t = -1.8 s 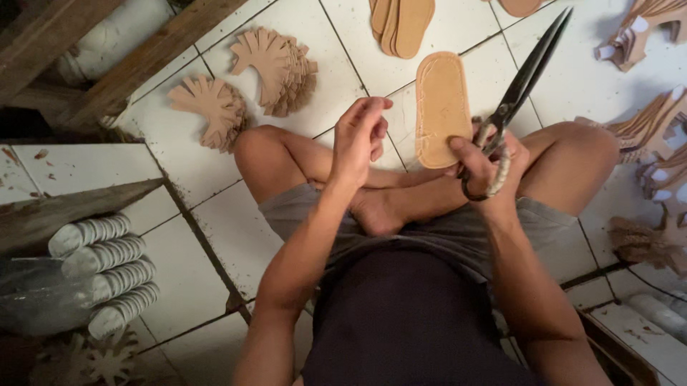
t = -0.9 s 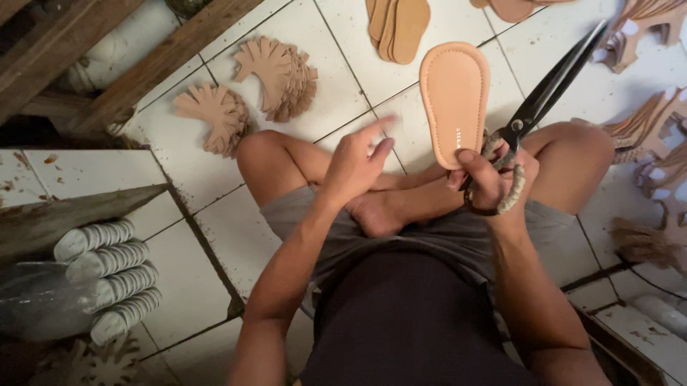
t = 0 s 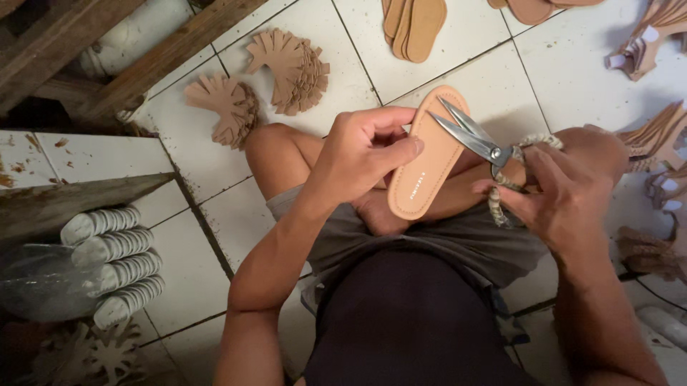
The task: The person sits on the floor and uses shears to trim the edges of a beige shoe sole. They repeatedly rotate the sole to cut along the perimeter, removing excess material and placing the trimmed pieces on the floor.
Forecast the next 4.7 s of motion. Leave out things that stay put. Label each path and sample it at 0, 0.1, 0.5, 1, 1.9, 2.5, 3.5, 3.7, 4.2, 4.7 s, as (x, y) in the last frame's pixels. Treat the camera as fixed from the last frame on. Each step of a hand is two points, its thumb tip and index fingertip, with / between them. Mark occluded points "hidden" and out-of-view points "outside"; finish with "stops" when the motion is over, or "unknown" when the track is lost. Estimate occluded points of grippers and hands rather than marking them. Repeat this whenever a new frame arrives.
beige shoe sole: (429, 153) (430, 154) (452, 139) (461, 108) (459, 136) (454, 138) (474, 166) (485, 178) (471, 170) (481, 178)
large metal shears with wrapped handle: (497, 155) (496, 154) (522, 157) (505, 188) (484, 195) (485, 193) (534, 144) (546, 142) (531, 144) (543, 148)
left hand: (418, 144)/(430, 118) (422, 143)/(433, 117) (430, 137)/(439, 113) (422, 127)/(431, 107) (425, 139)/(434, 118) (420, 143)/(428, 126) (446, 159)/(456, 150) (435, 166)/(448, 162) (432, 167)/(442, 132) (443, 163)/(450, 166)
right hand: (482, 191)/(528, 163) (481, 188)/(527, 167) (511, 185)/(493, 164) (535, 214)/(474, 207) (525, 222)/(463, 224) (510, 221)/(461, 219) (493, 188)/(486, 177) (509, 189)/(492, 165) (496, 185)/(491, 177) (508, 193)/(490, 164)

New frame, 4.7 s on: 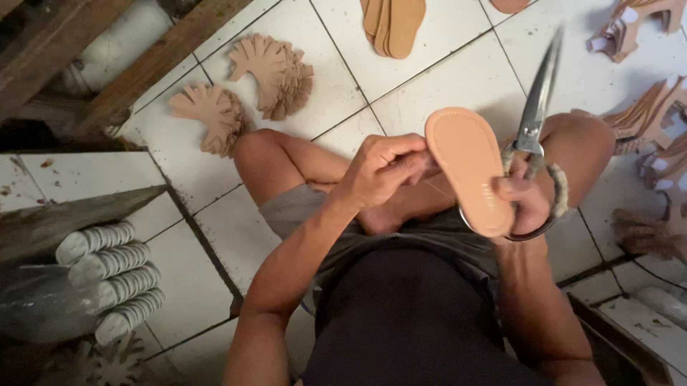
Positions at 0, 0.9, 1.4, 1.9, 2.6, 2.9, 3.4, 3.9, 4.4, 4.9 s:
beige shoe sole: (469, 170) (463, 159) (490, 160) (468, 159) (453, 165) (419, 146) (439, 158) (495, 83) (435, 152) (504, 161)
large metal shears with wrapped handle: (528, 137) (523, 148) (490, 138) (533, 140) (487, 144) (494, 202) (505, 162) (556, 116) (505, 124) (538, 116)
left hand: (429, 159)/(437, 161) (419, 151)/(431, 135) (443, 143)/(457, 146) (420, 136)/(425, 129) (428, 153)/(441, 157) (413, 139)/(418, 146) (418, 141)/(426, 146) (405, 144)/(403, 108) (428, 138)/(439, 117) (427, 148)/(442, 147)
right hand: (497, 184)/(478, 156) (473, 183)/(473, 183) (495, 178)/(492, 191) (492, 181)/(468, 166) (469, 180)/(449, 168) (538, 224)/(478, 234) (466, 198)/(471, 187) (497, 135)/(501, 133) (457, 159)/(463, 151) (519, 159)/(505, 166)

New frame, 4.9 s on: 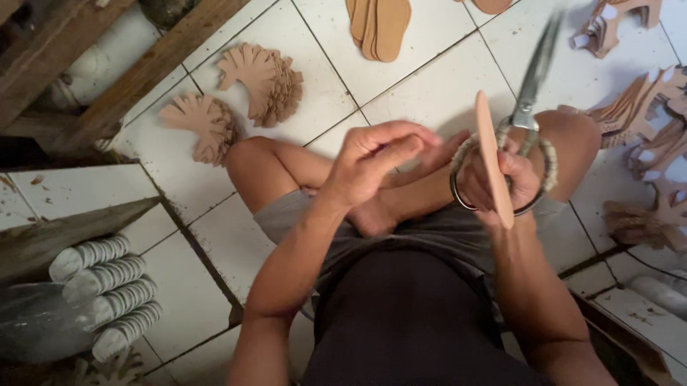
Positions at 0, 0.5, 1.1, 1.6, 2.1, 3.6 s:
beige shoe sole: (494, 159) (420, 151) (421, 200) (465, 64) (325, 40) (325, 40)
large metal shears with wrapped handle: (524, 114) (500, 181) (501, 152) (559, 85) (429, 103) (506, 88)
left hand: (417, 150)/(432, 148) (406, 140)/(418, 138) (411, 180)/(419, 184) (377, 173)/(374, 138) (369, 118)/(339, 88) outside
right hand: (508, 156)/(495, 164) (546, 205)/(473, 171) (467, 182)/(460, 176) (494, 105)/(493, 100) (408, 108)/(411, 112) (503, 88)/(480, 102)

